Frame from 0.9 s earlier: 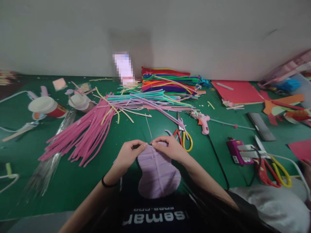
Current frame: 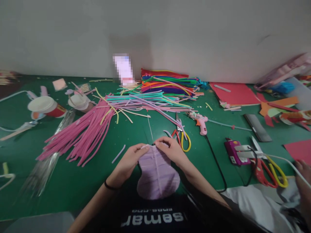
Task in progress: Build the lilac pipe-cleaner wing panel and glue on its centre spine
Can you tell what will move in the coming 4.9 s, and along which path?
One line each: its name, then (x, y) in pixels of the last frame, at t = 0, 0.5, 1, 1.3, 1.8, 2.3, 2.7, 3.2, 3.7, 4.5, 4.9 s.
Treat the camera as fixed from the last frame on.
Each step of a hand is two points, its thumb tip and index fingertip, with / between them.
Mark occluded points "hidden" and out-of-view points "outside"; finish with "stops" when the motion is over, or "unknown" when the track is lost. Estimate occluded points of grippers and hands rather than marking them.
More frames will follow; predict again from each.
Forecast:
lilac pipe-cleaner wing panel: (157, 173) (158, 174) (157, 174) (157, 173) (158, 173) (158, 173) (158, 173) (159, 174) (155, 170) (150, 162) (150, 166)
left hand: (151, 148)/(151, 151) (151, 148)/(150, 151) (154, 149)/(152, 149) (154, 149)/(151, 149) (148, 145)/(147, 147) (145, 141)/(146, 146) (151, 148)/(150, 150) (148, 143)/(150, 147) (152, 139)/(152, 141) (153, 138)/(152, 136) (152, 139)/(151, 140)
right hand: (156, 144)/(154, 145) (153, 147)/(153, 149) (152, 148)/(155, 149) (152, 148)/(155, 150) (154, 146)/(154, 150) (153, 149)/(156, 150) (151, 148)/(153, 148) (152, 149)/(155, 150) (154, 137)/(158, 132) (158, 136)/(153, 133) (154, 138)/(154, 138)

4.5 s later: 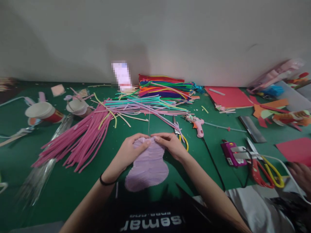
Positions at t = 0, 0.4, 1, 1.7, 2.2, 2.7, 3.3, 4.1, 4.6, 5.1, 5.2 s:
lilac pipe-cleaner wing panel: (148, 165) (148, 170) (150, 165) (150, 163) (142, 162) (122, 143) (120, 141) (124, 137) (129, 137) (123, 133) (123, 133)
left hand: (151, 141)/(150, 139) (150, 142)/(149, 143) (139, 138)/(142, 147) (145, 145)/(144, 141) (137, 136)/(142, 138) unknown
right hand: (156, 139)/(151, 136) (152, 141)/(152, 142) (157, 136)/(156, 140) (156, 138)/(159, 143) (160, 136)/(158, 139) (154, 141)/(153, 139) (148, 155)/(147, 152) (148, 152)/(148, 153) (150, 153)/(147, 153) (144, 154)/(147, 154) (145, 154)/(145, 153)

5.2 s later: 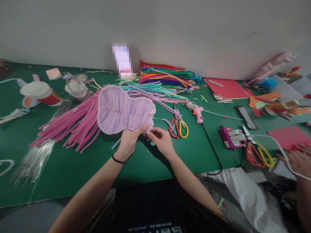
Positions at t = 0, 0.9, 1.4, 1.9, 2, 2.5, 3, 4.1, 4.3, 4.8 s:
lilac pipe-cleaner wing panel: (125, 112) (123, 113) (125, 113) (127, 113) (127, 113) (134, 113) (132, 111) (132, 111) (132, 110) (126, 112)
left hand: (147, 126)/(144, 125) (145, 123)/(143, 125) (147, 125)/(145, 124) (147, 125)/(145, 124) (147, 125)/(145, 124) (146, 123)/(146, 118) (147, 125)/(147, 118) (147, 124)/(147, 117) (147, 125)/(146, 116) (131, 119)/(133, 113)
right hand: (147, 132)/(147, 133) (149, 129)/(147, 129) (150, 128)/(149, 129) (151, 128)/(151, 129) (152, 127)/(151, 128) (152, 128)/(152, 131) (149, 131)/(151, 133) (148, 131)/(150, 133) (148, 132)/(150, 133) (171, 129)/(173, 127)

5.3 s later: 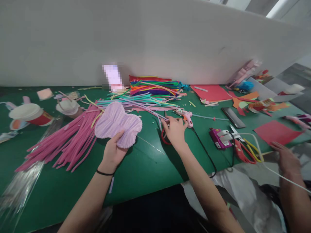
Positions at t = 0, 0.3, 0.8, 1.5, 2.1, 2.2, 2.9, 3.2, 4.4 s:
lilac pipe-cleaner wing panel: (118, 126) (119, 126) (120, 127) (122, 127) (121, 126) (122, 126) (129, 131) (135, 131) (135, 117)
scissors with red and yellow handles: (168, 131) (168, 131) (168, 131) (168, 131) (174, 131) (174, 131) (182, 140) (181, 146) (160, 140)
left hand: (125, 132)/(126, 126) (126, 133)/(127, 127) (126, 133)/(128, 126) (127, 133)/(128, 126) (130, 134)/(128, 125) (130, 134)/(127, 124) (127, 140)/(131, 129) (131, 133)/(134, 131) (132, 129)/(119, 110)
right hand: (164, 121)/(167, 121) (175, 125)/(175, 127) (168, 119)/(168, 119) (170, 106)/(169, 103) (178, 134)/(180, 132) (180, 136)/(181, 133) (184, 143)/(188, 142) (180, 151)/(181, 152) (156, 142)/(163, 140)

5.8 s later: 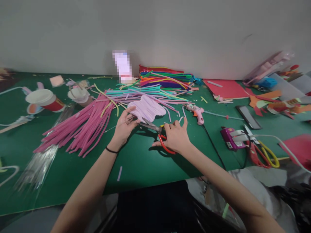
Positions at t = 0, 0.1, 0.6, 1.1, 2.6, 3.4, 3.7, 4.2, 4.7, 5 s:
lilac pipe-cleaner wing panel: (146, 109) (146, 110) (148, 110) (149, 110) (149, 111) (146, 112) (141, 110) (133, 105) (151, 105) (150, 106)
scissors with red and yellow handles: (161, 133) (161, 133) (161, 131) (162, 132) (165, 133) (167, 130) (180, 136) (182, 137) stops
left hand: (142, 121)/(136, 108) (143, 121)/(136, 109) (143, 122)/(137, 109) (144, 123)/(138, 110) (143, 125)/(138, 113) (137, 121)/(127, 107) (129, 116)/(127, 113) (115, 111)/(112, 107) (134, 117)/(134, 120) (134, 118)/(133, 124)
right hand: (152, 143)/(165, 130) (152, 144)/(165, 130) (153, 142)/(165, 127) (152, 144)/(163, 129) (157, 134)/(170, 133) (167, 132)/(175, 133) (181, 138)/(188, 139) (139, 122)/(135, 123) (156, 115)/(152, 121) (154, 117)/(153, 123)

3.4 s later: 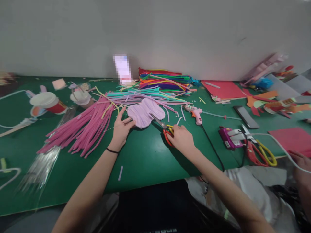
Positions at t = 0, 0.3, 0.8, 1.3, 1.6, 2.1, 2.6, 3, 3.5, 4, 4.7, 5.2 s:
lilac pipe-cleaner wing panel: (145, 113) (141, 111) (133, 106) (150, 106) (150, 107) (150, 106) (153, 106) stops
scissors with red and yellow handles: (166, 130) (179, 136) (181, 137) stops
left hand: (137, 121)/(127, 109) (130, 117)/(128, 114) (116, 113)/(113, 108) (135, 118)/(135, 121) (134, 119)/(133, 125) (136, 120)/(136, 126) (139, 121)/(139, 126) (139, 120)/(138, 126) (144, 123)/(140, 126) (144, 124)/(141, 126) (144, 123)/(142, 126) (141, 125)/(140, 126)
right hand: (167, 132)/(174, 133) (180, 138)/(186, 139) (139, 122)/(136, 124) (155, 116)/(151, 122) (153, 117)/(152, 124) (153, 117)/(151, 124) (154, 117)/(152, 123) (154, 117)/(150, 123) (147, 121)/(152, 119) (147, 122)/(153, 120) (148, 121)/(154, 120) (146, 123)/(152, 120)

